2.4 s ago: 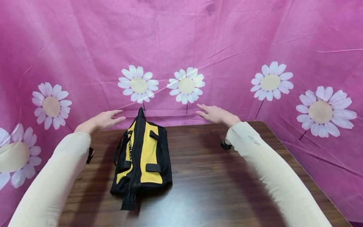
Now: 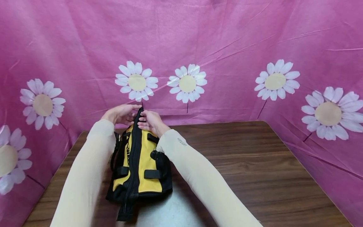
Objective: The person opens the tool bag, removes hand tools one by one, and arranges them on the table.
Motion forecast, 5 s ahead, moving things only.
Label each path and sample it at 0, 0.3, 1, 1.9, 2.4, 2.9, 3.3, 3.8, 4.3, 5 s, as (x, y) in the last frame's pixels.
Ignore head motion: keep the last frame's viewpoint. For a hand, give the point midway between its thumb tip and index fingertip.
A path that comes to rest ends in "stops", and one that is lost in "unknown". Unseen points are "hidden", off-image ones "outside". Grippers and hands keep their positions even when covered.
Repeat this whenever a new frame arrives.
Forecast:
left hand: (144, 109) (144, 110) (142, 110) (139, 109) (139, 109) (135, 118) (128, 136) (136, 137) (134, 139) (118, 137)
right hand: (142, 113) (142, 113) (142, 116) (139, 134) (137, 154) (137, 154) (138, 155) (138, 158) (137, 167) (140, 205)

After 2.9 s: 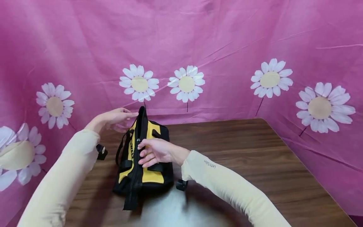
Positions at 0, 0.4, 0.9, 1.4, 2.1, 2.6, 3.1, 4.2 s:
left hand: (138, 116) (132, 133) (139, 134) (137, 135) (122, 133) (115, 130) (119, 128) (125, 134)
right hand: (140, 148) (141, 149) (141, 152) (140, 160) (143, 192) (143, 207) (140, 208) (130, 144)

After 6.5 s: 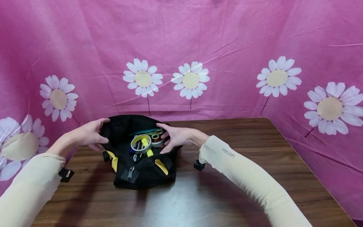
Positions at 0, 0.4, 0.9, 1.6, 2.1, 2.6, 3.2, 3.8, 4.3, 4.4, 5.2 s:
yellow glue stick: (147, 148) (147, 148) (147, 148) (147, 148) (147, 148) (147, 148) (147, 148) (146, 145) (142, 146) (140, 147) (137, 150)
left hand: (110, 131) (109, 130) (107, 133) (116, 145) (116, 146) (119, 147) (120, 148) stops
right hand: (160, 138) (164, 140) (166, 141) (163, 146) (163, 149) (155, 139) (150, 146) (150, 151) (148, 150) (147, 149) (142, 141)

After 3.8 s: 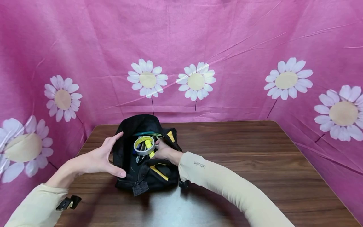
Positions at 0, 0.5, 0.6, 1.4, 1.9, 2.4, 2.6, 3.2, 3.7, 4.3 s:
yellow glue stick: (150, 149) (147, 150) (145, 151) (141, 154) (142, 151) (159, 133) (170, 128) (189, 127) (190, 135) (187, 142)
right hand: (154, 154) (152, 152) (151, 151) (146, 143) (144, 139) (160, 119) (171, 114) (191, 115) (192, 124) (189, 132)

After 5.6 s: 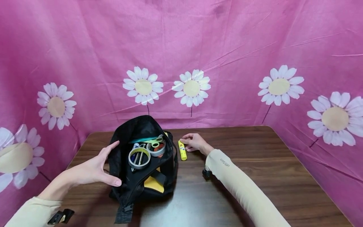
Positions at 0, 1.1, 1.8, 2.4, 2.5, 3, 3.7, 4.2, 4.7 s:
light green scissors: (154, 143) (154, 143) (154, 143) (154, 143) (154, 143) (154, 143) (154, 144) (150, 143) (146, 145)
right hand: (184, 141) (182, 129) (140, 117) (139, 139) (141, 141) (150, 139) (154, 142) (151, 137) (148, 139)

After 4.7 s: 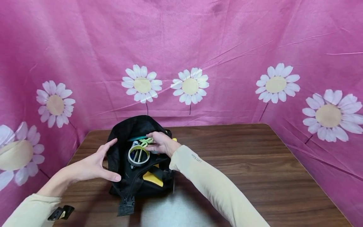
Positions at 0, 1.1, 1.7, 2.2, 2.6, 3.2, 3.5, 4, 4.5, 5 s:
light green scissors: (146, 143) (137, 145) (136, 143) (134, 137) (143, 127) (176, 108) (184, 112) (189, 132) (189, 145) (188, 147)
right hand: (148, 137) (142, 145) (139, 143) (138, 135) (148, 123) (183, 106) (191, 114) (194, 138) (195, 149) (194, 150)

